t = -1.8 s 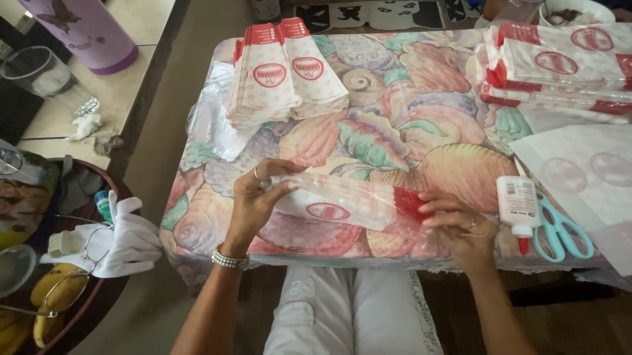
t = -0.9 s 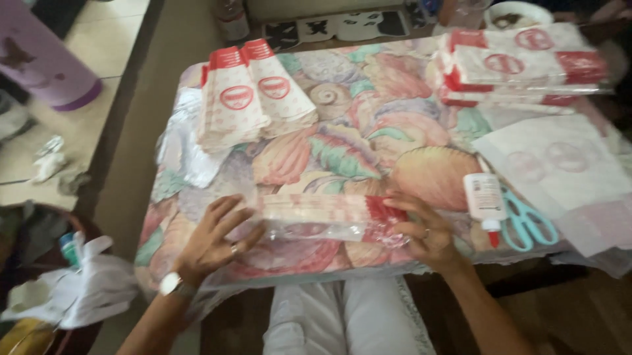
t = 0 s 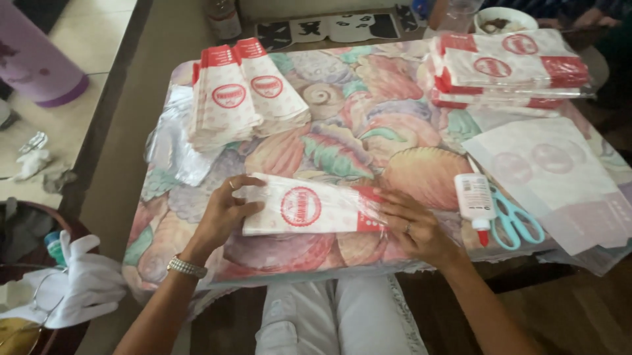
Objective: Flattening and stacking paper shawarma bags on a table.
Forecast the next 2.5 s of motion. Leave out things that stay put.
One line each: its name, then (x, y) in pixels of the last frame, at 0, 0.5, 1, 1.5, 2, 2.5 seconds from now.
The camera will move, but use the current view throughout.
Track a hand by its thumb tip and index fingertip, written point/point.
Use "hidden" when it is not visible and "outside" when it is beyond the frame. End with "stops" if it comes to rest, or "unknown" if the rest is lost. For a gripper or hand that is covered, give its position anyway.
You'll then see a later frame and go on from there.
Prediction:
plastic-wrapped pack of shawarma bags: (314, 206) (314, 198) (318, 187) (332, 175) (336, 170) (364, 133)
left hand: (261, 204)/(260, 183) (257, 190)/(258, 177) (216, 136)/(262, 186) (289, 172)/(273, 166) (311, 172)/(274, 153) (334, 128)/(300, 103)
right hand: (383, 220)/(373, 216) (365, 221)/(365, 205) (382, 190)/(377, 168) (392, 155)/(388, 163) (369, 165)/(397, 143) (415, 131)/(418, 125)

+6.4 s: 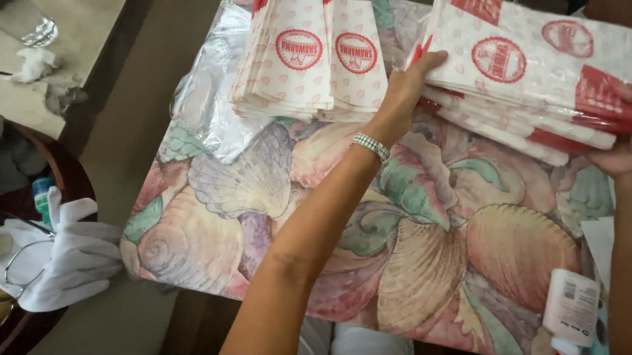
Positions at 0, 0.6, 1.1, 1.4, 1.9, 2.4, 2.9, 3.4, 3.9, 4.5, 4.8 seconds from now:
plastic-wrapped pack of shawarma bags: (523, 69) (510, 66) (510, 76) (499, 70) stops
pile of plastic-wrapped bag packs: (521, 110) (510, 111) (508, 117) (484, 112) stops
stack of paper shawarma bags: (357, 51) (357, 51) (357, 51) (357, 51) (357, 51) (357, 51) (357, 51) (357, 51) (357, 51) (355, 35) (355, 36)
fanned stack of paper shawarma bags: (288, 51) (288, 51) (288, 51) (288, 51) (288, 51) (280, 41) (288, 30) (291, 34) (287, 37) (276, 33) (280, 37)
left hand: (445, 52)/(443, 70) (438, 54)/(424, 84) (441, 72)/(422, 104) (417, 93)/(396, 77) (283, 43)/(248, 39) (279, 55)/(261, 61) (287, 53)/(242, 46) (285, 54)/(273, 44) (279, 64)/(243, 17) (276, 62)/(244, 25) (274, 65)/(244, 26)
right hand: (620, 92)/(604, 81) (593, 130)/(599, 87) unknown

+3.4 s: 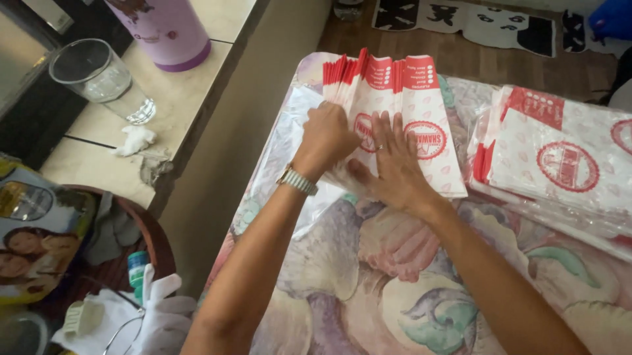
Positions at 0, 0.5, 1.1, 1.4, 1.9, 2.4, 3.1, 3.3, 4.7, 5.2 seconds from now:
stack of paper shawarma bags: (427, 128) (427, 128) (419, 124) (419, 125) (417, 123) (446, 98) outside outside (325, 339) (332, 330)
fanned stack of paper shawarma bags: (357, 123) (354, 127) (347, 128) (349, 130) (353, 130) (356, 132) (351, 148) stops
left hand: (351, 140)/(339, 130) (346, 151)/(314, 107) (348, 154)/(317, 117) (346, 156)/(316, 118) (350, 148)/(314, 113) (348, 146)/(317, 103) outside outside outside/(348, 336) outside/(302, 303)
right hand: (347, 162)/(371, 117) (409, 123)/(410, 102) (408, 132)/(445, 115) (412, 123)/(444, 117) (402, 130)/(436, 116) (451, 101)/(499, 74) outside outside (434, 336)/(402, 296) (412, 334)/(418, 307)

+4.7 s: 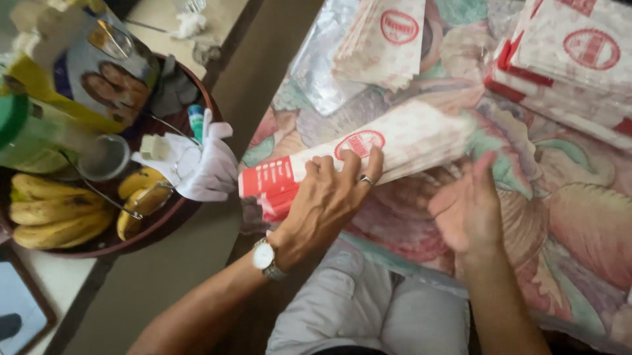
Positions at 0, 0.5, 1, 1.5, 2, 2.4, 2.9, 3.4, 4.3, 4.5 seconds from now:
stack of paper shawarma bags: (355, 158) (357, 174) (349, 152) (340, 156) (342, 158) (350, 156) stops
red and white paper shawarma bag: hidden hidden hidden hidden (317, 178) (410, 236) (420, 249) (331, 221) (423, 256) (404, 249)
red and white paper shawarma bag: hidden hidden hidden hidden hidden hidden hidden (505, 239) (505, 222) (505, 222)
left hand: (339, 181)/(376, 150) (334, 243)/(338, 135) (320, 197)/(334, 108) (342, 194)/(332, 136) (344, 204)/(344, 156) (400, 252)/(413, 215) (391, 276)/(413, 212) (306, 249)/(317, 201) (389, 283)/(404, 225) (372, 275)/(382, 220)
right hand: (446, 157)/(421, 146) (424, 183)/(431, 167) (416, 167)/(428, 147) (460, 183)/(475, 164) (477, 209)/(478, 197) (514, 230)/(502, 211) (496, 263)/(502, 244) (568, 255)/(571, 243) (505, 268)/(508, 241) (520, 262)/(526, 249)

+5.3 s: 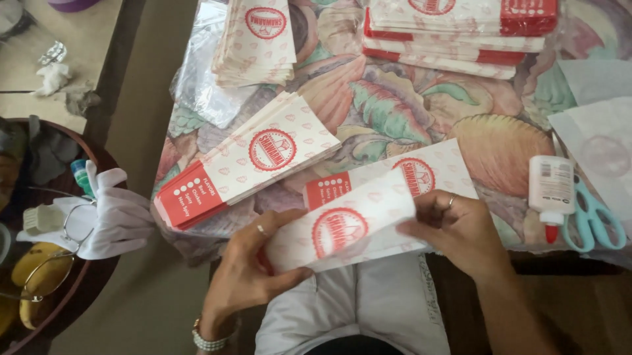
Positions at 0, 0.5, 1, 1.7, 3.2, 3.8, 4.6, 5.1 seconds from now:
red and white paper shawarma bag: (334, 233) (323, 225) (173, 222) (390, 182) (392, 202) (392, 202) hidden hidden
red and white paper shawarma bag: hidden (403, 206) (399, 168) hidden hidden hidden hidden hidden
red and white paper shawarma bag: hidden hidden hidden hidden (316, 195) (330, 220) (323, 237) (342, 239)
left hand: (309, 270)/(302, 212) (290, 238)/(289, 213) (93, 281)/(92, 278) (240, 201)/(225, 189) (284, 224)/(281, 195) (292, 257)/(282, 213) (283, 273)/(275, 236) (307, 281)/(295, 234)
right hand: (407, 231)/(409, 209) (456, 202)/(453, 186) (475, 188)/(472, 176) (457, 179)/(463, 175) (392, 181)/(399, 154) (428, 192)/(425, 174) (414, 218)/(415, 190) (420, 214)/(417, 192)

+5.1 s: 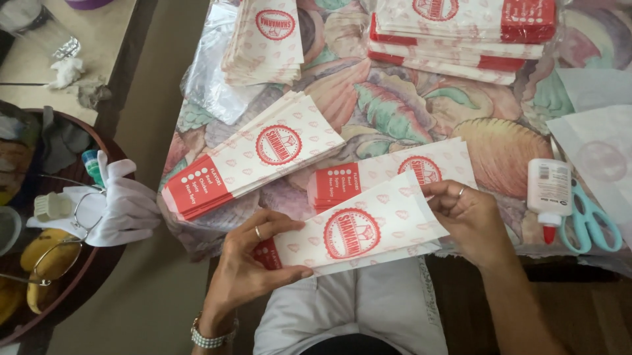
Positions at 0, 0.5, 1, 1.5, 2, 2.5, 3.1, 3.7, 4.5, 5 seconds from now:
red and white paper shawarma bag: (346, 234) (192, 240) (337, 240) (304, 245) (296, 243) (345, 243) (205, 243) (340, 246) (308, 237) (407, 194)
red and white paper shawarma bag: hidden (405, 181) (391, 173) (391, 173) hidden hidden hidden hidden hidden hidden
red and white paper shawarma bag: hidden hidden hidden (413, 205) (396, 182) (396, 182) (396, 182) hidden hidden hidden
left hand: (312, 272)/(301, 226) (156, 307)/(134, 265) (302, 279)/(294, 238) (266, 288)/(256, 246) (255, 290)/(243, 251) (310, 279)/(300, 238) (172, 299)/(154, 263) (304, 286)/(293, 240) (265, 283)/(256, 241) (249, 200)/(224, 165)
right hand: (422, 212)/(419, 191) (476, 170)/(479, 163) (407, 219)/(410, 206) (463, 187)/(460, 177) (449, 191)/(448, 180) (415, 223)/(419, 203) (483, 168)/(480, 165) (413, 219)/(410, 202) (429, 209)/(421, 187) (477, 181)/(475, 175)

